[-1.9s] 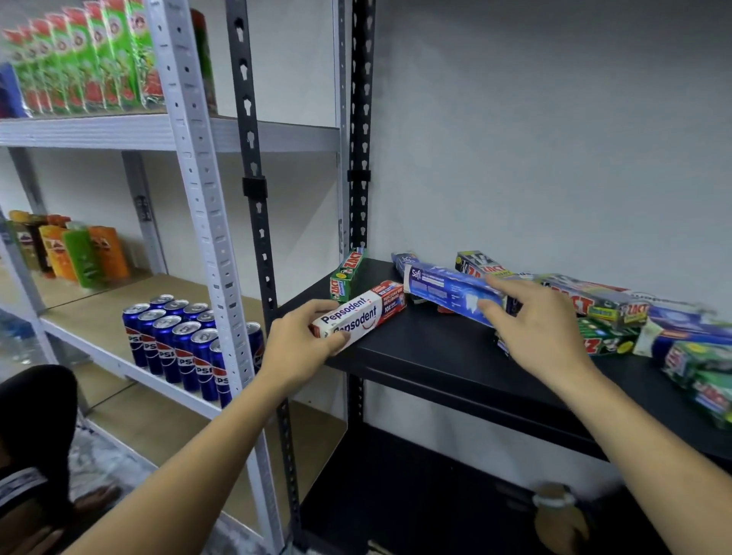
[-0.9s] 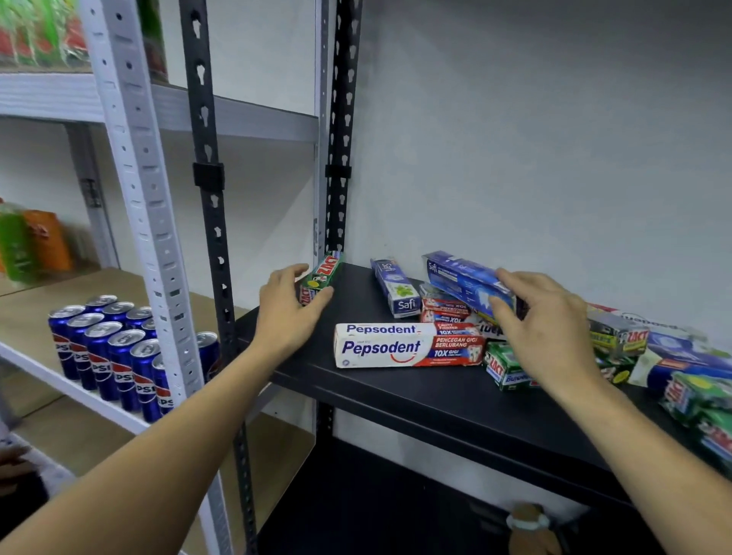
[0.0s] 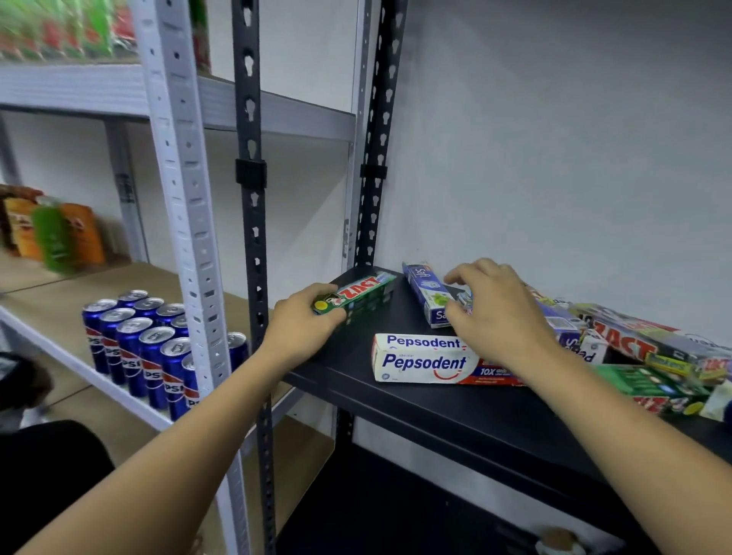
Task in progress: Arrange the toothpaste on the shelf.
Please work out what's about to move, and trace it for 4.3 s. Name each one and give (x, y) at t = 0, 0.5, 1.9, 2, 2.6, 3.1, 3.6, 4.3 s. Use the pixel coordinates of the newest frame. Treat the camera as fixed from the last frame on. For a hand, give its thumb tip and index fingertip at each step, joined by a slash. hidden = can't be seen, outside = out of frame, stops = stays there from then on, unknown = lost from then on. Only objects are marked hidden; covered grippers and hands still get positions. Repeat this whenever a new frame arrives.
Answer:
blue Safi toothpaste box: (555, 322) (555, 322) (555, 322) (555, 322) (555, 322) (555, 322) (555, 322) (515, 305)
blue Safi toothpaste box: (428, 292) (424, 292) (398, 273) (398, 273) (396, 273) (396, 273) (397, 272) (404, 273)
green Zact toothpaste box: (357, 295) (357, 308) (361, 310) (362, 310) (362, 309) (361, 310) (361, 310) (338, 310)
left hand: (339, 307)/(337, 284) (337, 288)/(349, 286) (339, 291)/(348, 289) (339, 291)/(348, 289) (339, 292)/(348, 291) (339, 290)/(347, 290) (339, 290)/(347, 290) (363, 265)/(352, 230)
right hand: (452, 299)/(446, 276) (419, 287)/(431, 295) (423, 279)/(426, 266) (424, 281)/(427, 266) (426, 279)/(424, 264) (430, 279)/(424, 263) (430, 279)/(422, 260) (507, 311)/(527, 293)

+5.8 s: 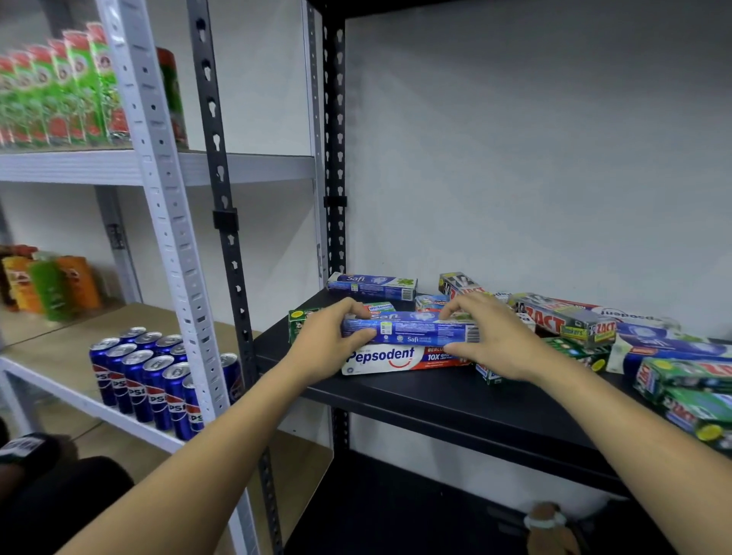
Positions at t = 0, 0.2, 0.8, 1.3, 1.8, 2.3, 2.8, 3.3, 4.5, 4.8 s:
blue Safi toothpaste box: (409, 330) (410, 328) (400, 294) (375, 267) (361, 294) stops
green Zact toothpaste box: (307, 319) (307, 319) (329, 319) (345, 319) stops
left hand: (373, 328)/(366, 314) (374, 329)/(364, 314) (364, 307)/(349, 276) (319, 304)/(317, 310) stops
right hand: (443, 346)/(441, 318) (448, 345)/(449, 316) (433, 304)/(433, 267) (398, 276)/(405, 251) (387, 297)/(389, 280) (395, 305)/(406, 287) (397, 303)/(411, 285) (395, 303)/(411, 288) (395, 301)/(411, 290) (393, 301)/(397, 298)

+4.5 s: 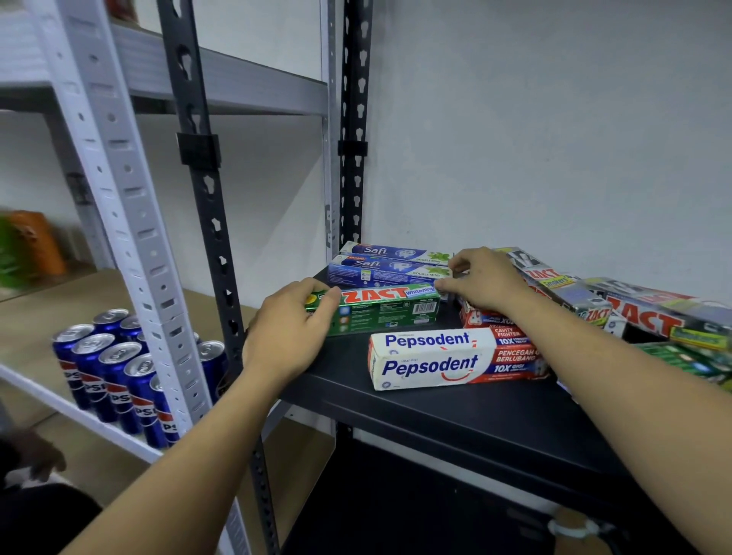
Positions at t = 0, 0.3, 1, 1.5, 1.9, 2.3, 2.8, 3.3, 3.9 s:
white and red Pepsodent toothpaste box: (456, 357) (456, 357) (465, 334) outside outside (684, 284) (656, 284) (638, 287) (650, 289)
green Zact toothpaste box: (374, 309) (373, 308) (366, 297) (584, 284) (653, 327) (638, 338) (614, 336) (614, 335) (637, 343)
left hand: (333, 286)/(330, 294) (336, 285)/(332, 294) (342, 298)/(328, 297) (561, 284)/(534, 281) (660, 345)/(594, 315) (637, 358)/(589, 315) (591, 330)/(549, 311) (586, 319)/(548, 283) outside/(694, 308)
right hand: (433, 282)/(450, 268) (443, 285)/(447, 280) (521, 347)/(504, 299) outside outside outside outside outside outside

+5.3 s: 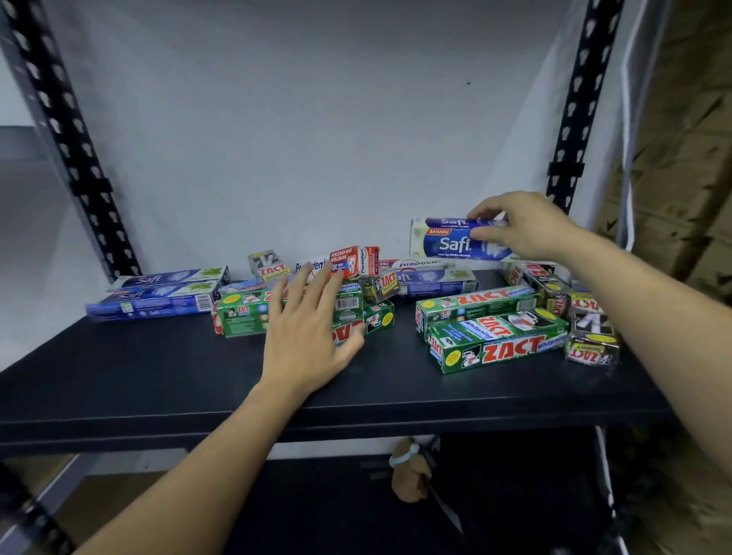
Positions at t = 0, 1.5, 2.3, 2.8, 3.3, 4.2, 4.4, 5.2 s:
blue Safi toothpaste box: (461, 239) (16, 403) (82, 363) (104, 334) (119, 327) (128, 324) (132, 322) (144, 320)
left hand: (360, 322)/(335, 274) outside (44, 350)/(21, 348) (69, 319)/(24, 323) (83, 341)/(44, 320) (66, 333)/(42, 322) (68, 334)/(46, 322) (81, 332)/(59, 315)
right hand: (474, 232)/(471, 217) (103, 369)/(118, 346) (178, 358)/(168, 332) (187, 332)/(188, 317) (187, 326)/(182, 316) (189, 332)/(178, 325) (188, 336)/(176, 322) (170, 333)/(190, 300)

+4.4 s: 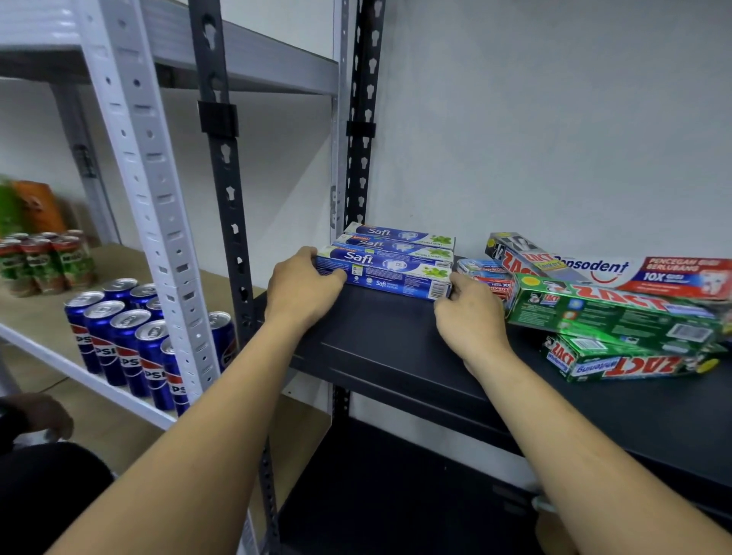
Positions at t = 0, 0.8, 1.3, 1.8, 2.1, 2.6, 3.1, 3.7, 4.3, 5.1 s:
green Zact toothpaste box: (613, 312) (613, 312) (613, 312) (613, 312) (545, 302) (625, 339) (689, 395) (700, 398) stops
left hand: (339, 266)/(316, 249) (351, 268)/(327, 246) (351, 270)/(330, 247) (377, 276)/(363, 240) (544, 294)/(512, 252) (598, 340)/(575, 292) (674, 413)/(621, 350) (608, 296)/(603, 277) (605, 315)/(593, 278) (604, 319)/(592, 278)
right hand: (447, 304)/(431, 285) (431, 295)/(447, 265) (432, 296)/(449, 265) (477, 307)/(459, 283) (650, 304)/(623, 285) outside outside outside outside outside

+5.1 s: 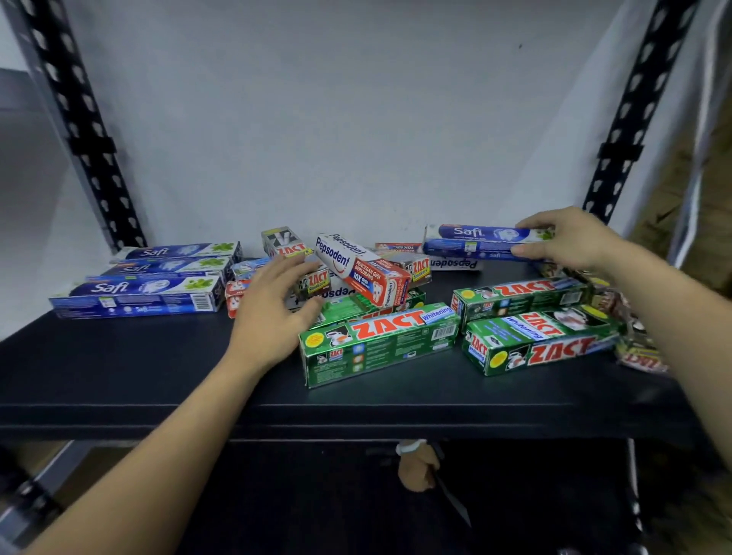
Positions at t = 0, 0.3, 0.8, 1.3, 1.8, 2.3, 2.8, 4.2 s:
blue Safi toothpaste box: (488, 241) (465, 223) (233, 262) (106, 347) (127, 342) (109, 324) stops
left hand: (321, 296)/(317, 261) (290, 273)/(288, 248) (121, 304)/(124, 279) (23, 340)/outside (52, 338)/(35, 336) (32, 320)/(21, 315) (46, 316)/(18, 305) (52, 320)/(25, 310)
right hand: (512, 250)/(517, 230) (495, 233)/(499, 209) (273, 269)/(282, 236) (141, 358)/(175, 313) (186, 358)/(225, 318) (177, 336)/(194, 319) (189, 337)/(197, 306) (183, 329)/(193, 313)

